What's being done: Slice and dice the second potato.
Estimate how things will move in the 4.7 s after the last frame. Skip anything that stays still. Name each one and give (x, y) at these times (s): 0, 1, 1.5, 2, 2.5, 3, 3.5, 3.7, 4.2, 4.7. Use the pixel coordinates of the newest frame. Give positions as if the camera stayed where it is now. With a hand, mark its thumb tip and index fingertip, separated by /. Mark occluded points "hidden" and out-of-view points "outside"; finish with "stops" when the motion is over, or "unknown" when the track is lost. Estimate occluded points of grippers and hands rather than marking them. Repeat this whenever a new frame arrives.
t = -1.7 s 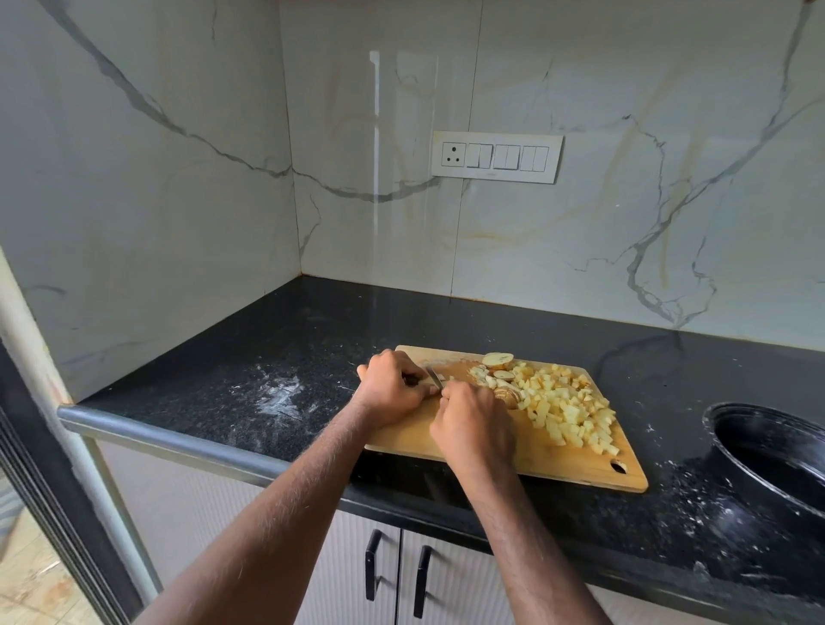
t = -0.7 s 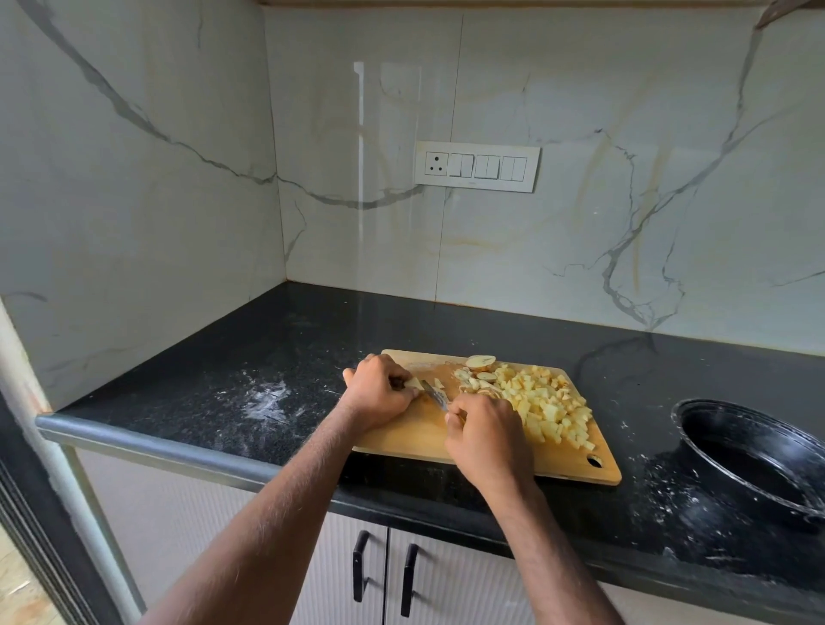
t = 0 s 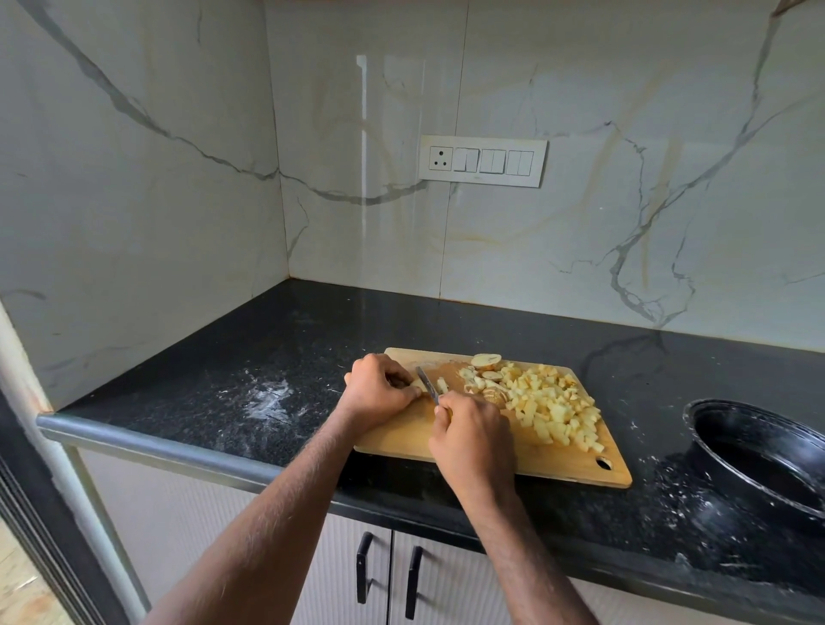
yellow-handled knife: (437, 401) (440, 409) (472, 384) (450, 375) (453, 372) (448, 368) (457, 362) (450, 368) (457, 362) (469, 379)
left hand: (422, 392)/(414, 387) (422, 387)/(414, 381) (429, 388)/(427, 366) (431, 393)/(427, 376) (431, 391)/(421, 369) (439, 390)/(442, 373) (439, 391)/(423, 372) (438, 391)/(424, 372) (429, 390)/(422, 375) (446, 392)/(413, 381)
right hand: (443, 404)/(438, 406) (444, 412)/(443, 410) (447, 393)/(471, 399) (441, 383)/(448, 374) (447, 379)/(452, 368) (447, 382)/(449, 366) (459, 379)/(456, 363) (452, 382)/(453, 370) (461, 379)/(459, 365) (464, 377)/(472, 370)

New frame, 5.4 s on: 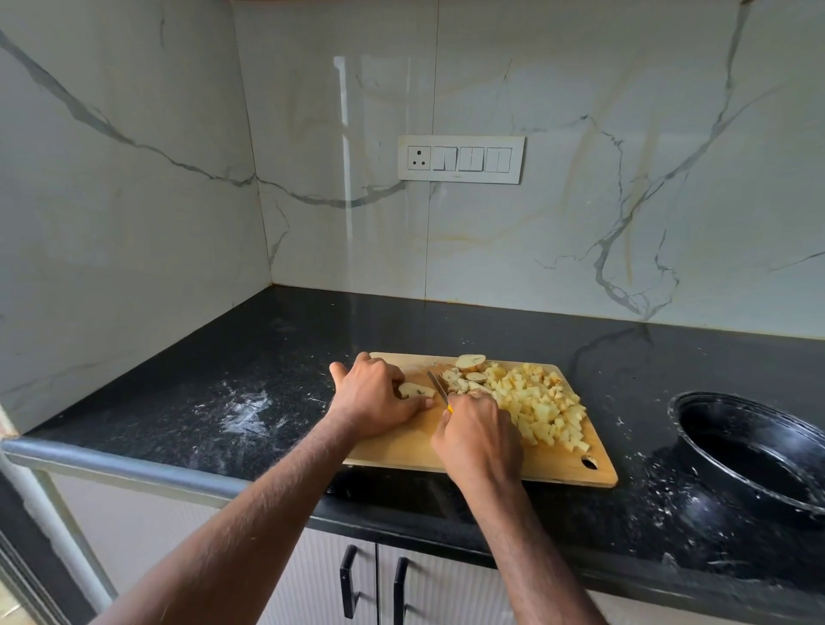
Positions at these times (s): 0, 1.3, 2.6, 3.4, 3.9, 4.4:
yellow-handled knife: (449, 405) (446, 402) (433, 400) (435, 402) (440, 402) (432, 402)
left hand: (433, 395)/(402, 383) (403, 383)/(407, 374) (423, 386)/(412, 377) stops
right hand: (449, 406)/(453, 398) (449, 403)/(448, 399) (434, 411)/(436, 411) (446, 416)/(440, 415) (441, 402)/(441, 399) (434, 404)/(434, 406)

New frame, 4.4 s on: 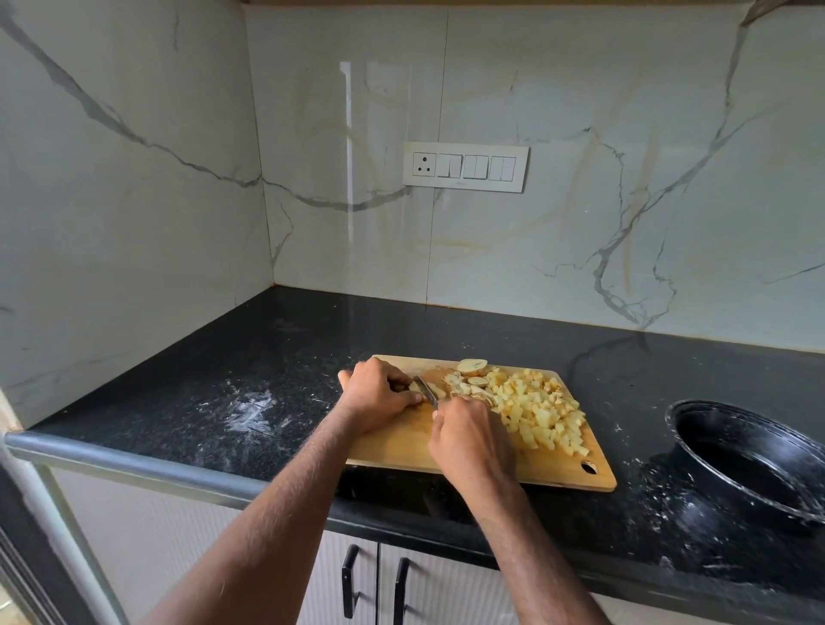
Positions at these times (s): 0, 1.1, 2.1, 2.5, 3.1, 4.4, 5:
yellow-handled knife: (436, 405) (436, 403) (429, 402) (422, 397) (423, 394) (419, 400) (439, 396)
stack of potato slices: (419, 388) (418, 391) (414, 391) (413, 391) (414, 391) (427, 387) (443, 383)
left hand: (423, 387)/(410, 374) (426, 390)/(416, 377) (412, 386)/(410, 384) (413, 390)/(410, 390) (414, 386)/(411, 386) (380, 371)/(395, 367) (384, 369)/(399, 362)
right hand: (438, 407)/(437, 409) (447, 412)/(440, 422) (435, 398)/(434, 399) (434, 405)/(433, 410) (432, 405)/(430, 412) (424, 414)/(425, 401) (445, 402)/(446, 392)

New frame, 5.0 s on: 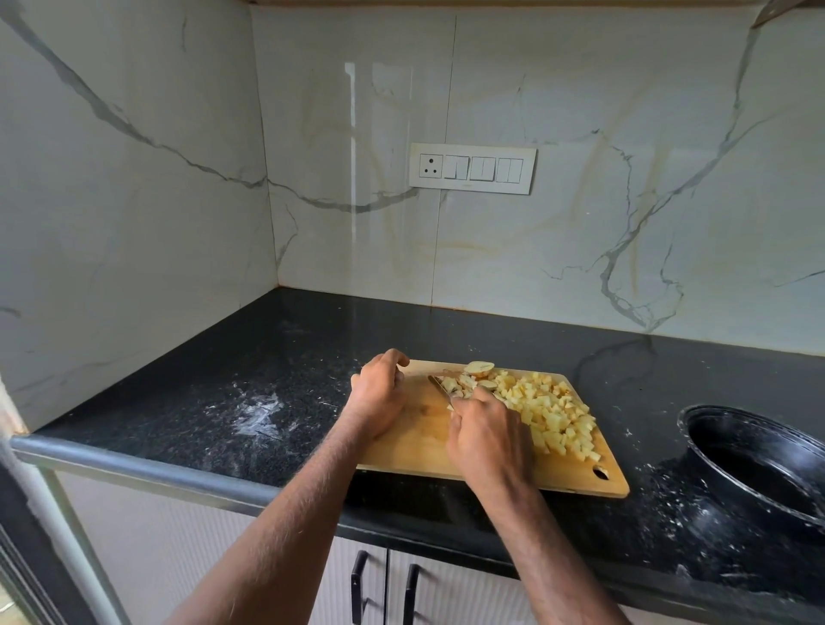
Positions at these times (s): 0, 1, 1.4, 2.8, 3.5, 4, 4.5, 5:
yellow-handled knife: (449, 399) (508, 391) (505, 392) (509, 392) (467, 406) (455, 416) (451, 421) (449, 423)
oval potato slice with skin: (480, 367) (483, 364) (482, 360) hidden (420, 375) stops
left hand: (392, 372)/(407, 364) (491, 372)/(489, 356) (484, 373)/(490, 359) (493, 384)/(489, 373) (421, 411)/(428, 401) (429, 400)/(426, 392) (431, 401)/(428, 397) (428, 404)/(426, 401)
right hand: (455, 406)/(455, 396) (509, 401)/(509, 402) (505, 400)/(508, 398) (512, 401)/(515, 399) (468, 412)/(469, 406) (457, 419)/(457, 412) (454, 425)/(451, 417) (451, 424)/(449, 424)

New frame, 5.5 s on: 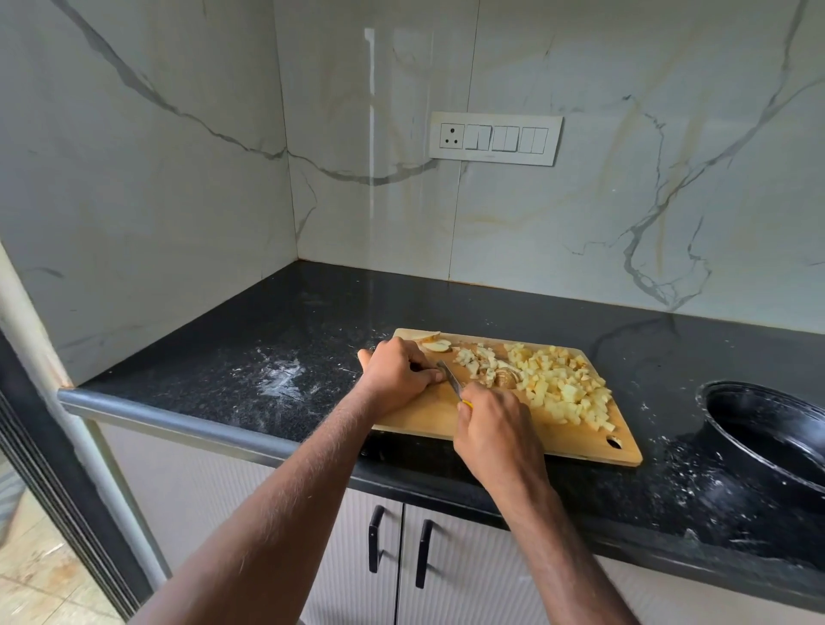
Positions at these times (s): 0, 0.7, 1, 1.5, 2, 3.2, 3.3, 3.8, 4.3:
yellow-handled knife: (462, 398) (477, 401) (472, 405) (464, 394) (471, 407) (457, 393) (453, 388) (474, 401) (493, 387)
right hand: (463, 398)/(461, 392) (478, 411)/(477, 411) (472, 413)/(472, 413) (466, 393)/(463, 392) (473, 413)/(471, 415) (460, 401)/(457, 398) (456, 391)/(453, 386) (477, 403)/(471, 407) (494, 395)/(492, 394)

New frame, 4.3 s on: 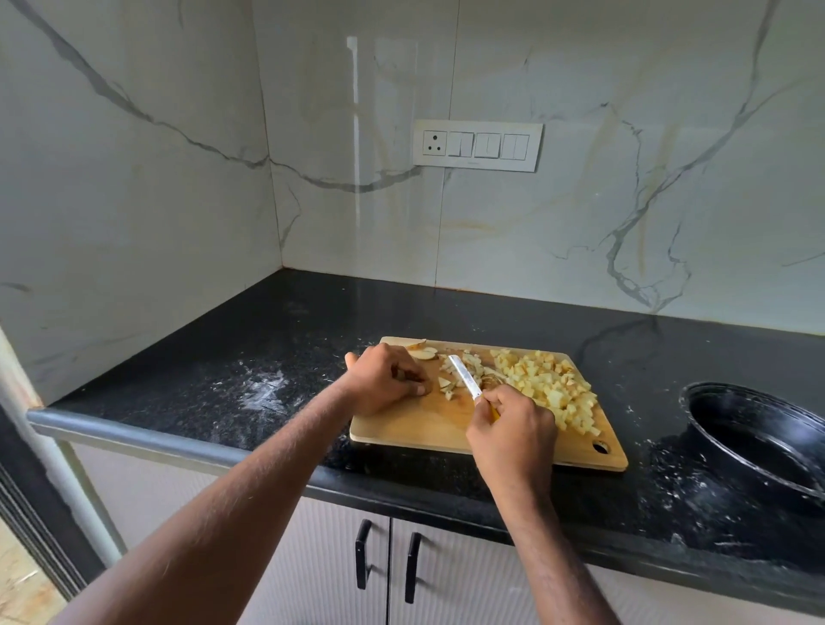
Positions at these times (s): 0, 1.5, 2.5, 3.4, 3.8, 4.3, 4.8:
yellow-handled knife: (478, 394) (481, 393) (481, 392) (454, 405) (452, 407) (439, 397) (478, 428)
right hand: (479, 403)/(477, 401) (478, 396)/(482, 395) (478, 397)/(482, 394) (455, 414)/(456, 416) (450, 414)/(452, 416) (446, 411)/(440, 402) (478, 436)/(480, 446)

